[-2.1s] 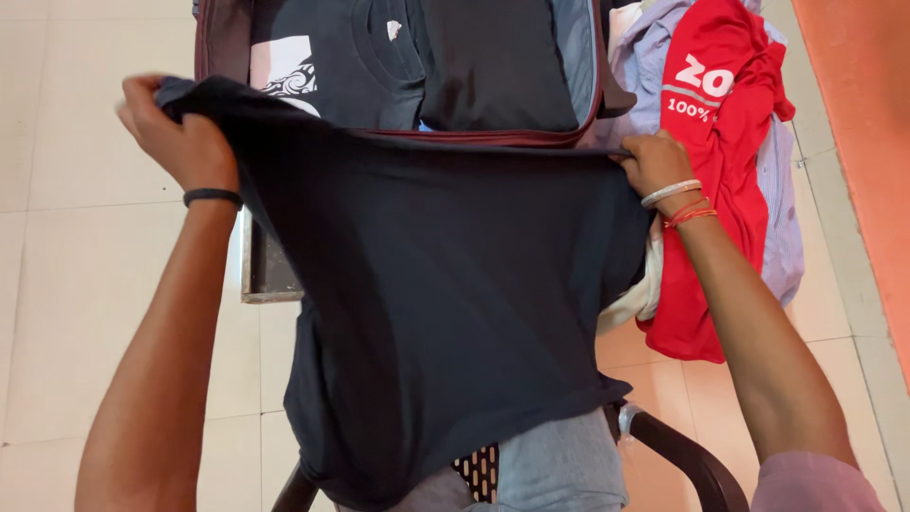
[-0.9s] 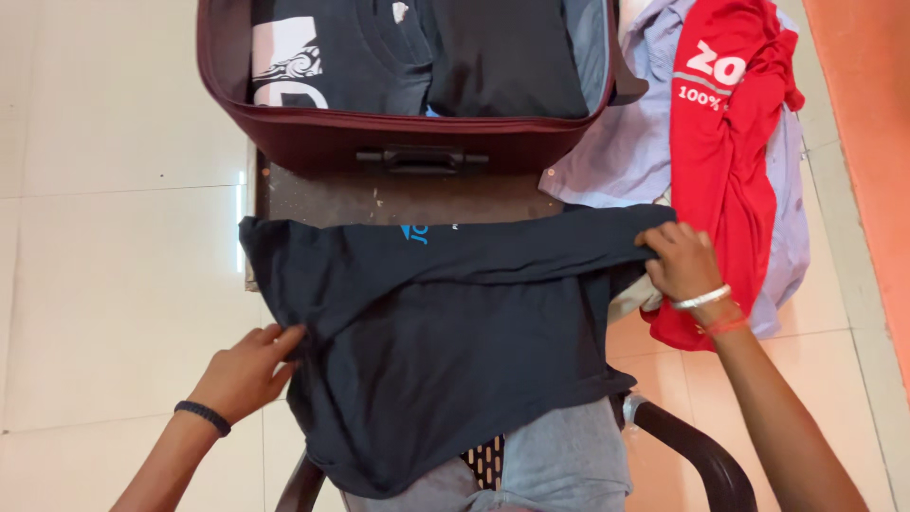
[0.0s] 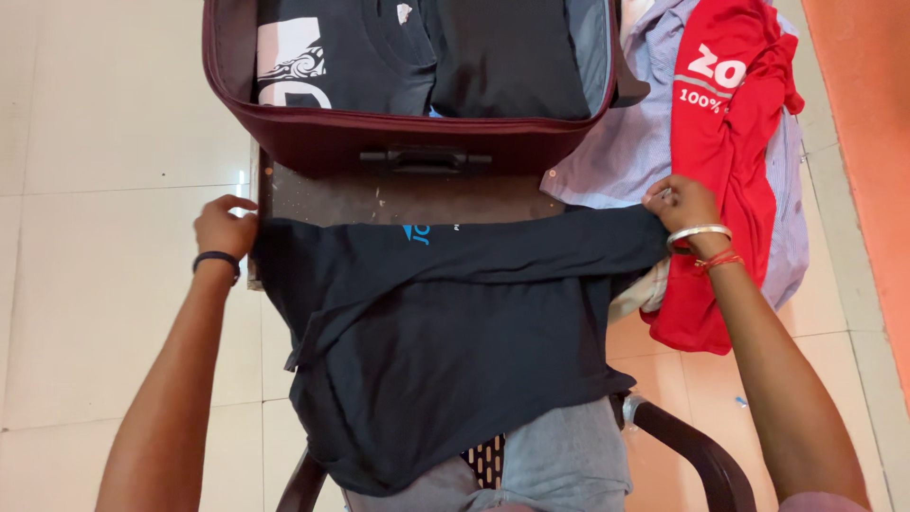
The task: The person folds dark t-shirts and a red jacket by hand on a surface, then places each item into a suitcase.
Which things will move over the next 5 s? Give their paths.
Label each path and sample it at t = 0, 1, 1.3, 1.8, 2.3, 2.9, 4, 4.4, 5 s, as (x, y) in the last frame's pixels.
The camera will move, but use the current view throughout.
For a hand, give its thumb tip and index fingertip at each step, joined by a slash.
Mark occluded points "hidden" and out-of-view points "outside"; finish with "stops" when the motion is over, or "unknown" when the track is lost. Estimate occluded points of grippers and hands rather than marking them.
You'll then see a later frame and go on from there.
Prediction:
dark t-shirt with turquoise print: (444, 327) (443, 326) (449, 323) (442, 285) (446, 292) (455, 296) (453, 275) (450, 258) (446, 253)
left hand: (248, 218)/(252, 208) (304, 227)/(309, 201) (318, 226)/(315, 213) (294, 178)/(284, 173) (389, 360)/(378, 347) (406, 437)/(399, 433) (265, 377)/(262, 364) (264, 285)/(257, 276) (293, 231)/(280, 223)
right hand: (647, 201)/(653, 196) (630, 206)/(638, 198) (631, 206)/(643, 198) (616, 165)/(629, 149) (563, 303)/(567, 287) (561, 371)/(555, 357) (668, 304)/(663, 294) (661, 231)/(662, 218) (628, 216)/(636, 198)

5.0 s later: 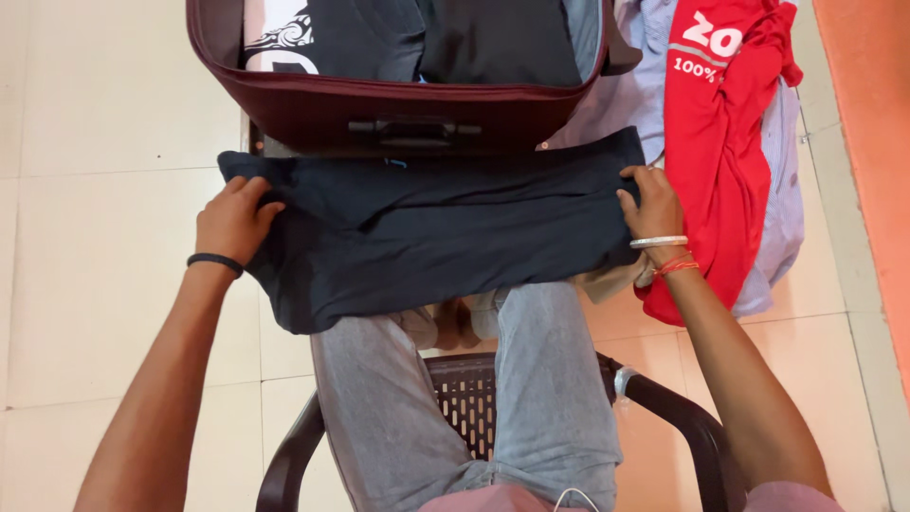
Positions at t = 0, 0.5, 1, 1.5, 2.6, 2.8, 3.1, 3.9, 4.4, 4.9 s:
dark t-shirt with turquoise print: (434, 228) (433, 230) (436, 220) (419, 235) (392, 235) (385, 237) (385, 233) (381, 241) (367, 238) (389, 226)
left hand: (278, 203)/(266, 195) (319, 296)/(331, 274) (420, 256)/(416, 250) (524, 184)/(541, 191) (420, 242)/(417, 183) (401, 241)/(396, 185) (373, 234)/(361, 186) (256, 183)/(234, 180) (240, 161)/(225, 161) (272, 129)/(254, 123)
right hand: (619, 192)/(627, 172) (622, 199)/(648, 178) (632, 181)/(646, 184) (571, 173)/(583, 160) (519, 291)/(512, 261) (512, 293)/(501, 275) (486, 299)/(484, 281) (287, 339)/(289, 331) (276, 346)/(276, 343) (405, 336)/(404, 294)

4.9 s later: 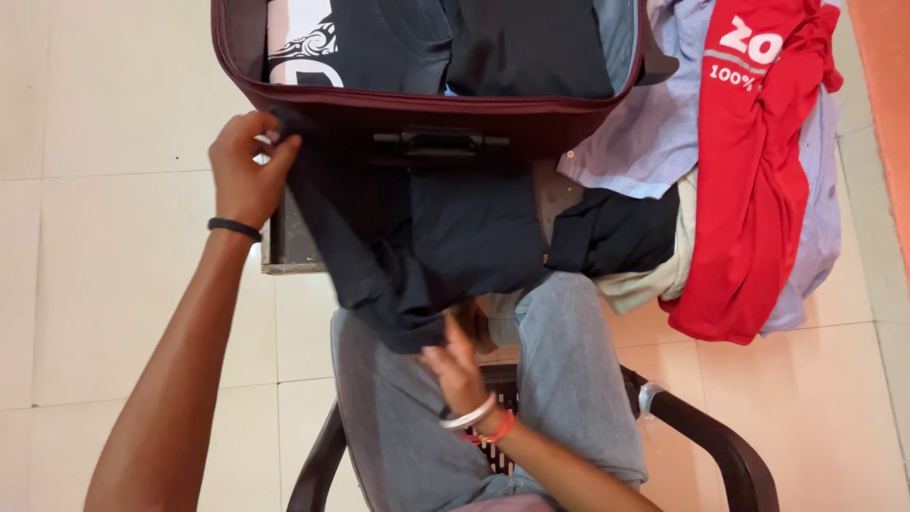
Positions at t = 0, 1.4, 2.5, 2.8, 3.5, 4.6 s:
dark t-shirt with turquoise print: (412, 235) (465, 233) (465, 244) (468, 286) (465, 275) (474, 270)
left hand: (294, 138)/(276, 131) (403, 266)/(378, 261) (415, 268)/(387, 257) (420, 324)/(399, 298) (432, 346)/(421, 300) (530, 176)/(530, 175)
right hand: (430, 348)/(427, 304) (493, 259)/(515, 242) (520, 251)/(533, 219) (534, 305)/(526, 283) (539, 307)/(517, 276) (524, 306)/(516, 274)

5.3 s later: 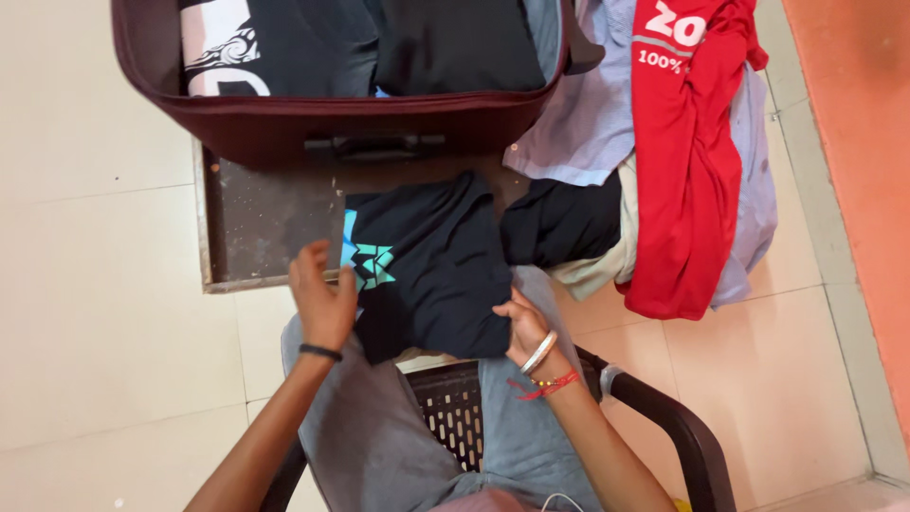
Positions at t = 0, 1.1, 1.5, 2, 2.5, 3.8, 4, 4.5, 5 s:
dark t-shirt with turquoise print: (427, 267) (435, 299) (381, 199) (287, 5) (304, 34) (313, 53) (322, 52) (327, 55) (332, 53)
left hand: (344, 268)/(323, 245) (371, 322)/(378, 291) (264, 277)/(278, 172) (188, 36)/outside (219, 92)/(231, 59) (335, 20)/(333, 18) outside outside (292, 25)/outside
right hand: (497, 310)/(485, 276) (512, 316)/(486, 296) (506, 224)/(465, 189) (372, 24)/outside (395, 77)/(404, 21) (383, 71)/(393, 70) (375, 12)/outside outside outside

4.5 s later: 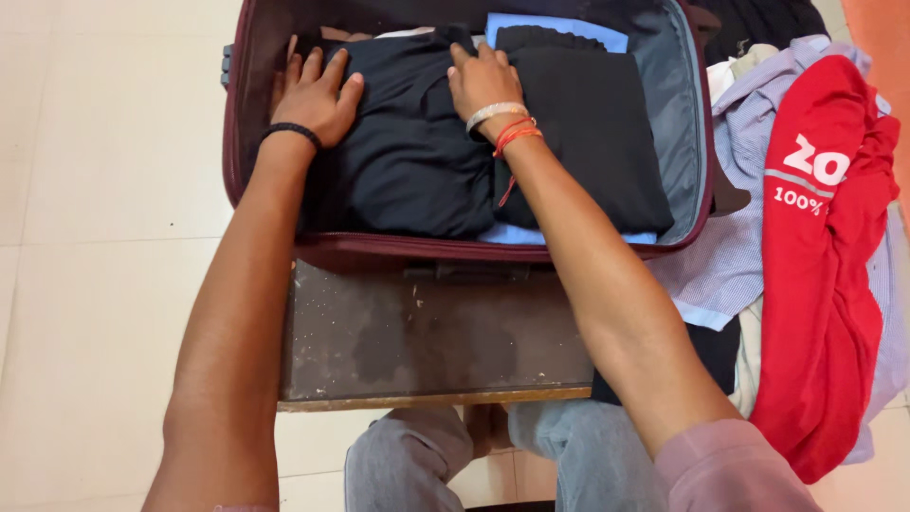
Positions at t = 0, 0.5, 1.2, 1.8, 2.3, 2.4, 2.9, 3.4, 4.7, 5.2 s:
dark t-shirt with turquoise print: (401, 135) (405, 132) (388, 124) (392, 125) (393, 110) (394, 119) (405, 148) (386, 125) stops
red Zomato shirt: (825, 259) (825, 259) (825, 259) (825, 259) (825, 259) (825, 259) (825, 259) (825, 259) (821, 269) (846, 305)
left hand: (360, 80)/(343, 48) (373, 112)/(353, 63) (392, 188)/(366, 94) (371, 192)/(358, 105) (357, 212)/(366, 89) (372, 191)/(365, 93) (381, 92)/(377, 62) (358, 132)/(344, 90) (435, 429)/(429, 409) (443, 425)/(440, 409)
right hand: (448, 72)/(453, 47) (441, 68)/(472, 33) (388, 159)/(410, 77) (407, 211)/(401, 119) (416, 223)/(397, 113) (407, 201)/(394, 110) (406, 102)/(412, 64) (437, 147)/(439, 114) (767, 288)/(778, 291) (764, 310)/(772, 296)

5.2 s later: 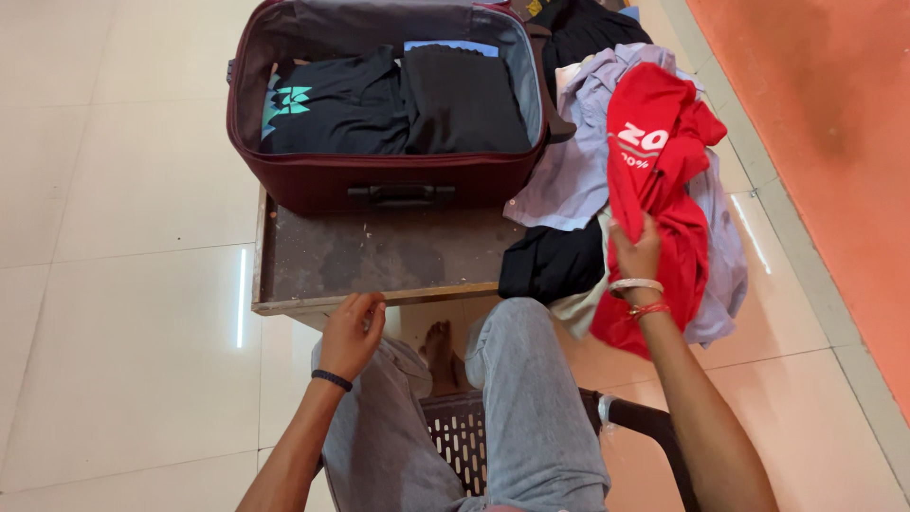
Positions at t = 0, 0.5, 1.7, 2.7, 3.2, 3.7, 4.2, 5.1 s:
red Zomato shirt: (658, 199) (594, 237) (460, 326) (446, 316) (440, 320) (455, 320) (429, 311) (433, 314)
left hand: (383, 305)/(381, 299) (400, 312)/(398, 312) (377, 316)/(388, 295) (443, 359)/(445, 361) (388, 314)/(402, 295) (378, 326)/(404, 300) (273, 293)/(298, 268) (244, 316)/(242, 276)
right hand: (618, 220)/(625, 212) (504, 277)/(509, 263) (542, 283)/(555, 277) (443, 388)/(431, 360) (524, 301)/(511, 267) (458, 284)/(425, 270) (502, 258)/(503, 242) (561, 289)/(547, 268)

